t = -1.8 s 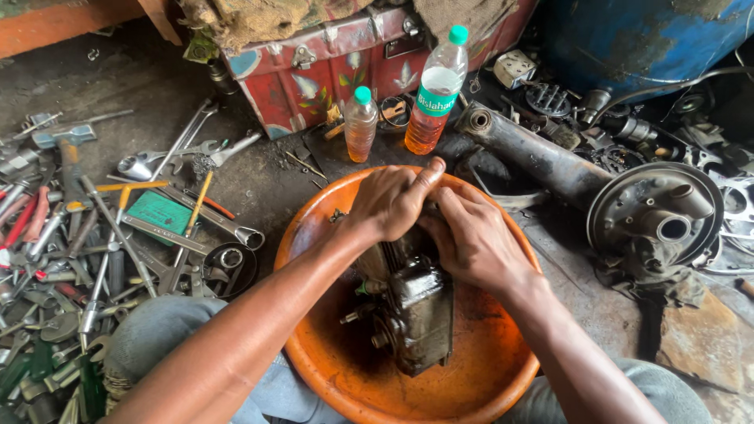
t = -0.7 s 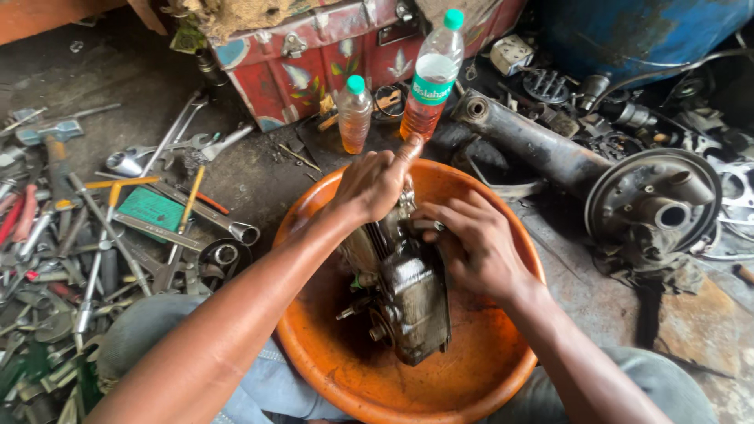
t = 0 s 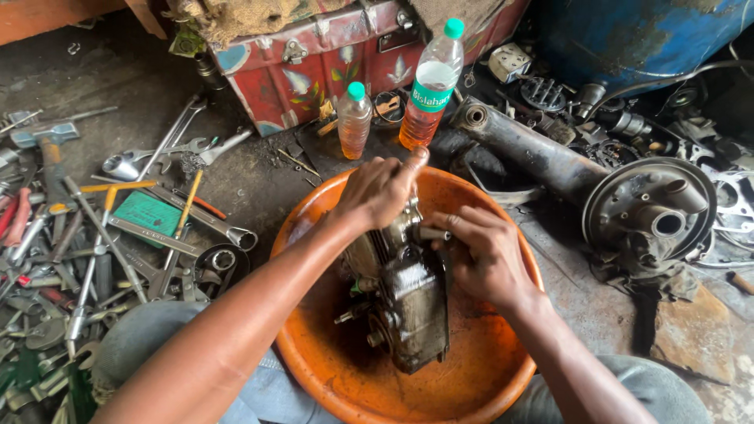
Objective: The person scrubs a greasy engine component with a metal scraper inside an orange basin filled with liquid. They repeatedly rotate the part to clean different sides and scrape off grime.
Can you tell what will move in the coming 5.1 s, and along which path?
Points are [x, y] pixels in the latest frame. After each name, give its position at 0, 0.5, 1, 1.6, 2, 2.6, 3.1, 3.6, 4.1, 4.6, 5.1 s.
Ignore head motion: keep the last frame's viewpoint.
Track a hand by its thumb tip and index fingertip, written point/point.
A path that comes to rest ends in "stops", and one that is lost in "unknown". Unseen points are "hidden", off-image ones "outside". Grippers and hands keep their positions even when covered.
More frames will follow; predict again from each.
greasy metal engine component: [398, 285] [398, 289] [405, 288] [404, 288] [397, 287] [403, 284] [403, 284] [391, 281] [394, 276] [406, 270] [414, 282]
small rectangular metal scraper: hidden hidden hidden hidden hidden [438, 248] [447, 252] [434, 215] [428, 191] [416, 163] [476, 221]
left hand: [421, 150]/[403, 205] [437, 162]/[407, 201] [440, 162]/[409, 201] [436, 165]/[417, 195] [427, 171]/[409, 196] [416, 165]/[404, 193] [408, 165]/[409, 194] [381, 141]/[408, 181] [386, 146]/[402, 185] [399, 148]/[402, 150] [397, 277]/[419, 204]
right hand: [448, 239]/[429, 219] [443, 227]/[436, 208] [444, 226]/[434, 204] [438, 220]/[434, 204] [432, 217]/[424, 195] [444, 243]/[431, 218] [444, 247]/[434, 224] [432, 220]/[434, 215] [416, 188]/[428, 192] [406, 158]/[417, 159] [468, 222]/[475, 216]

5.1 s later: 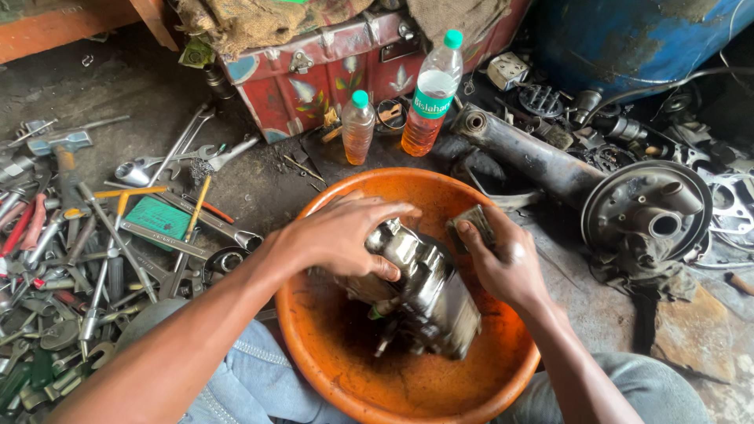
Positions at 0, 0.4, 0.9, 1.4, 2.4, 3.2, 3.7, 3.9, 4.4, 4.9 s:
greasy metal engine component: [412, 285] [408, 293] [404, 301] [389, 285] [394, 274] [389, 270] [396, 267] stops
small rectangular metal scraper: [471, 226] [473, 225] [474, 225] [467, 229] [453, 230] [452, 228] [455, 226] [456, 225] [459, 224] [460, 215]
left hand: [396, 281]/[416, 210] [410, 297]/[423, 236] [436, 302]/[417, 233] [422, 265]/[395, 229] [439, 265]/[409, 226] [432, 276]/[398, 227] [435, 291]/[415, 217] [436, 288]/[420, 219] [440, 280]/[413, 225] [434, 287]/[407, 227]
right hand: [464, 226]/[471, 222] [443, 248]/[445, 246] [469, 224]/[468, 220] [455, 235]/[463, 219] [444, 241]/[459, 234] [443, 235]/[457, 227] [441, 249]/[441, 237] [454, 253]/[454, 239] [446, 225]/[448, 219] [444, 218]/[445, 219]

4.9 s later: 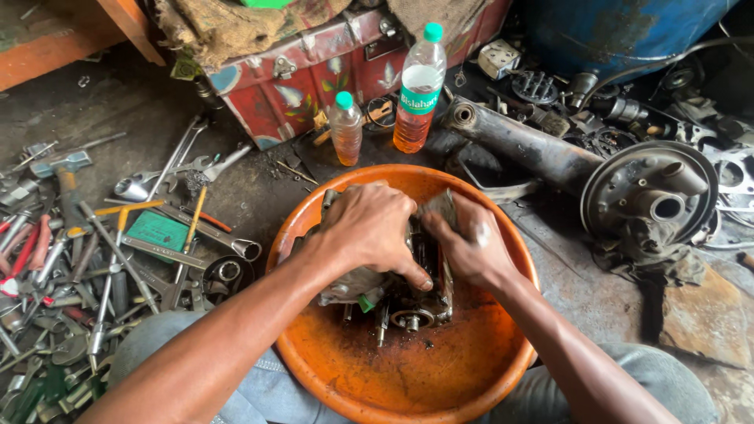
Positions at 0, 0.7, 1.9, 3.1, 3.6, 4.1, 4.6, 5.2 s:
greasy metal engine component: [382, 269] [377, 268] [380, 268] [384, 283] [379, 279] [364, 306] [372, 275] [375, 270]
small rectangular metal scraper: [438, 212] [440, 219] [439, 212] hidden [445, 282] stops
long flat metal blade: hidden hidden hidden hidden hidden [410, 226] [459, 176] [410, 198]
left hand: [419, 286]/[389, 227] [418, 288]/[387, 229] [405, 293]/[398, 214] [408, 276]/[400, 248] [420, 240]/[394, 226] [404, 295]/[374, 267] [419, 202]/[383, 204] [418, 254]/[381, 223]
right hand: [427, 214]/[430, 215] [428, 227]/[426, 228] [430, 217]/[435, 217] [407, 257]/[400, 241] [414, 250]/[414, 245] [421, 239]/[423, 229] [444, 203]/[442, 206] [428, 218]/[414, 211]

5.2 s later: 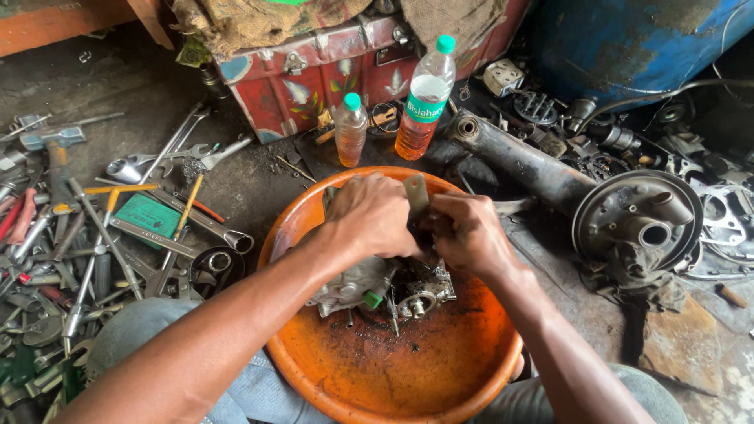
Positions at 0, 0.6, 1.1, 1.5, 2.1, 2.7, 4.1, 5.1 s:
long flat metal blade: [418, 200] [426, 211] [425, 220] [432, 216] [425, 192] [446, 190] [414, 204] [406, 213]
left hand: [421, 256]/[387, 223] [416, 249]/[410, 222] [402, 234]/[392, 211] [407, 243]/[374, 211] [408, 264]/[379, 222] [407, 257]/[384, 215] [380, 234]/[382, 219] [397, 256]/[371, 223]
right hand: [434, 221]/[421, 214] [448, 237]/[429, 219] [446, 241]/[445, 226] [446, 238]/[435, 233] [438, 221]/[421, 215] [424, 216]/[421, 213] [417, 229]/[418, 221] [418, 232]/[419, 226]

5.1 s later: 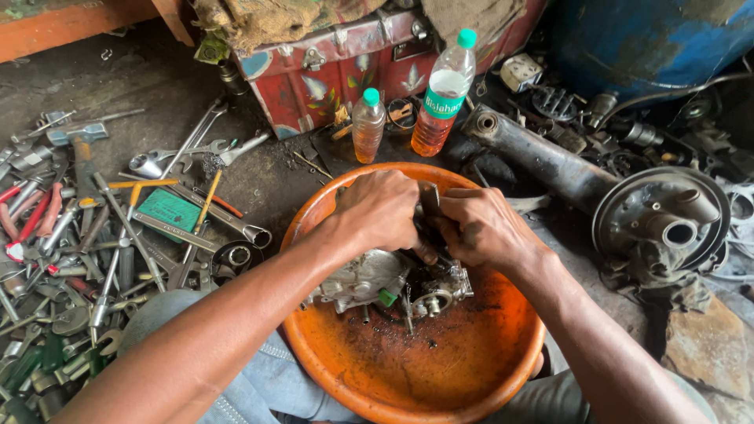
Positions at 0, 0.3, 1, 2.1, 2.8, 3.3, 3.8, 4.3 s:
greasy metal engine component: [386, 266] [389, 258] [406, 266] [399, 275] [400, 256] [401, 255] [399, 255] [394, 257]
long flat metal blade: [430, 205] [478, 179] hidden hidden hidden hidden hidden hidden
left hand: [420, 248]/[394, 215] [431, 261]/[421, 197] [419, 266]/[436, 229] [448, 273]/[428, 245] [434, 203]/[427, 195] [431, 179]/[428, 184] [436, 155]/[403, 196] [436, 156]/[398, 198]
right hand: [442, 224]/[443, 218] [466, 214]/[475, 215] [439, 262]/[445, 255] [444, 252]/[450, 236] [474, 234]/[463, 213] [431, 215]/[438, 211] [422, 218]/[439, 226] [431, 223]/[450, 219]

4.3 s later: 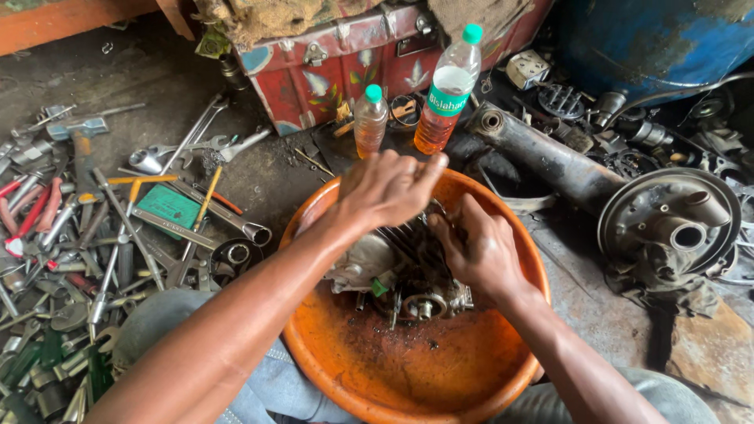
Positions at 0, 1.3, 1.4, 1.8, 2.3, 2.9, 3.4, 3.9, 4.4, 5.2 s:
greasy metal engine component: [396, 259] [393, 264] [391, 264] [397, 264] [399, 260] [403, 259] [404, 256] [406, 253] stops
small reddish scrubbing piece: [438, 214] [417, 243] [413, 237] [426, 232] [431, 235] [453, 221] [458, 214] [463, 228] [451, 220] [455, 221]
left hand: [441, 157]/[401, 199] [458, 172]/[408, 202] [458, 170]/[413, 202] [454, 162]/[408, 195] [451, 153]/[411, 183] [453, 157]/[414, 190] [453, 156]/[419, 192] [445, 156]/[413, 189] [442, 156]/[411, 183] [450, 157]/[413, 180]
right hand: [435, 225]/[454, 222] [420, 252]/[437, 254] [414, 249]/[426, 245] [428, 244]/[438, 247] [432, 246]/[452, 255] [457, 214]/[473, 232] [460, 217]/[469, 205] [466, 240]/[469, 223] [460, 224]/[450, 200] [469, 233]/[455, 204]

